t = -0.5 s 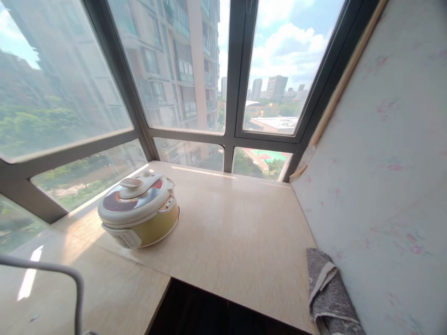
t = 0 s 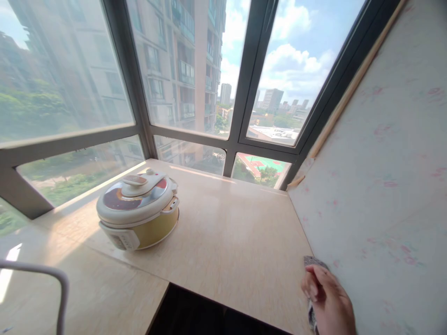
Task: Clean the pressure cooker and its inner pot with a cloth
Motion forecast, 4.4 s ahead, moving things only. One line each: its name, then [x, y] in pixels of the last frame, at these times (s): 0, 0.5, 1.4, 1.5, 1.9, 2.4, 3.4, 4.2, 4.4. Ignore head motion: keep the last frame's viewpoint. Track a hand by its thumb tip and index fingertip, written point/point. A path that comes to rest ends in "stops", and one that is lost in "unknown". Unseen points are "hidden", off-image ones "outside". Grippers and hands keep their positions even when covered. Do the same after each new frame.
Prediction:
cream and gold pressure cooker body: [141, 226] [141, 226] [141, 226] [141, 226] [141, 226] [141, 226] [141, 226] [146, 226] [153, 231]
white and maroon cooker lid: [135, 196] [135, 196] [135, 196] [135, 196] [135, 196] [135, 196] [135, 196] [139, 198] [148, 201]
right hand: [308, 269]/[300, 272] [275, 265]/[271, 270] [271, 271]/[267, 278] [271, 271]/[267, 278] [271, 275]/[268, 278] [271, 276]/[270, 280] [186, 236]/[189, 235] [174, 204]/[180, 214] [184, 206]/[191, 216]

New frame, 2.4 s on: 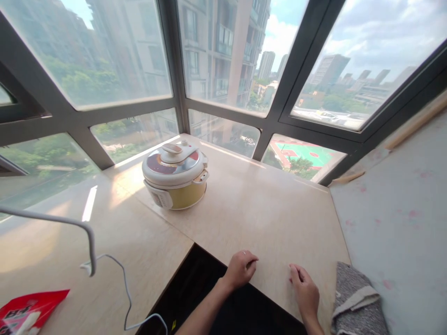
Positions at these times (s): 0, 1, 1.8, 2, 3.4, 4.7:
cream and gold pressure cooker body: [177, 190] [177, 190] [179, 191] [184, 197] [263, 243] [260, 241]
white and maroon cooker lid: [173, 162] [173, 162] [174, 165] [182, 169] [275, 211] [274, 208]
left hand: [254, 263]/[259, 263] [129, 184]/[131, 180] unknown
right hand: [292, 266]/[290, 269] [213, 207]/[215, 207] [204, 176]/[208, 186] [213, 179]/[218, 190] [330, 237]/[317, 249] [327, 236]/[313, 245]

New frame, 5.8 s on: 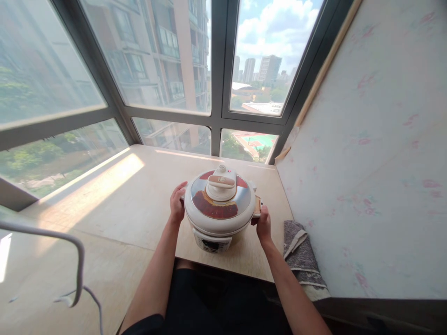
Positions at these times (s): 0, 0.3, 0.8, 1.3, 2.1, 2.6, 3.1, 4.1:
white and maroon cooker lid: [220, 197] [221, 197] [223, 198] [222, 197] [216, 200] [216, 198] [215, 197] [261, 167]

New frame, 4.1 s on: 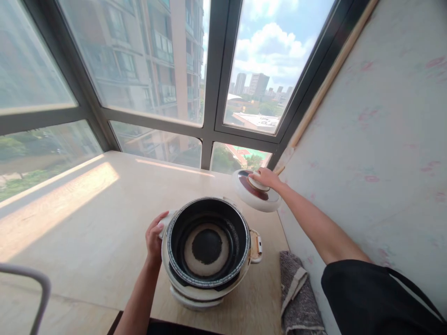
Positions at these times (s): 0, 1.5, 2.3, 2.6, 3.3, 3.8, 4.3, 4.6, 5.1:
cream and gold pressure cooker body: [207, 270] [208, 260] [206, 270] [203, 275] [161, 272] [151, 294] [149, 301] stops
white and maroon cooker lid: [256, 190] [252, 202] [255, 207] stops
black inner pot: [208, 241] [208, 241] [208, 241] [208, 242] [174, 232] [167, 239] [164, 242] [162, 241] [157, 243]
left hand: [162, 224]/[168, 215] [158, 224]/[162, 215] [163, 224]/[167, 214] [160, 229]/[160, 220] [129, 215]/[128, 214] [135, 240]/[136, 228] [117, 239]/[130, 229] [109, 239]/[126, 229] [71, 245]/[116, 216]
right hand: [250, 174]/[257, 176] [247, 193]/[252, 189] [255, 211]/[247, 211] [256, 232]/[251, 229] [218, 224]/[218, 221] [210, 227]/[210, 218] [211, 223]/[207, 221] [215, 220]/[212, 218] [234, 212]/[225, 205]

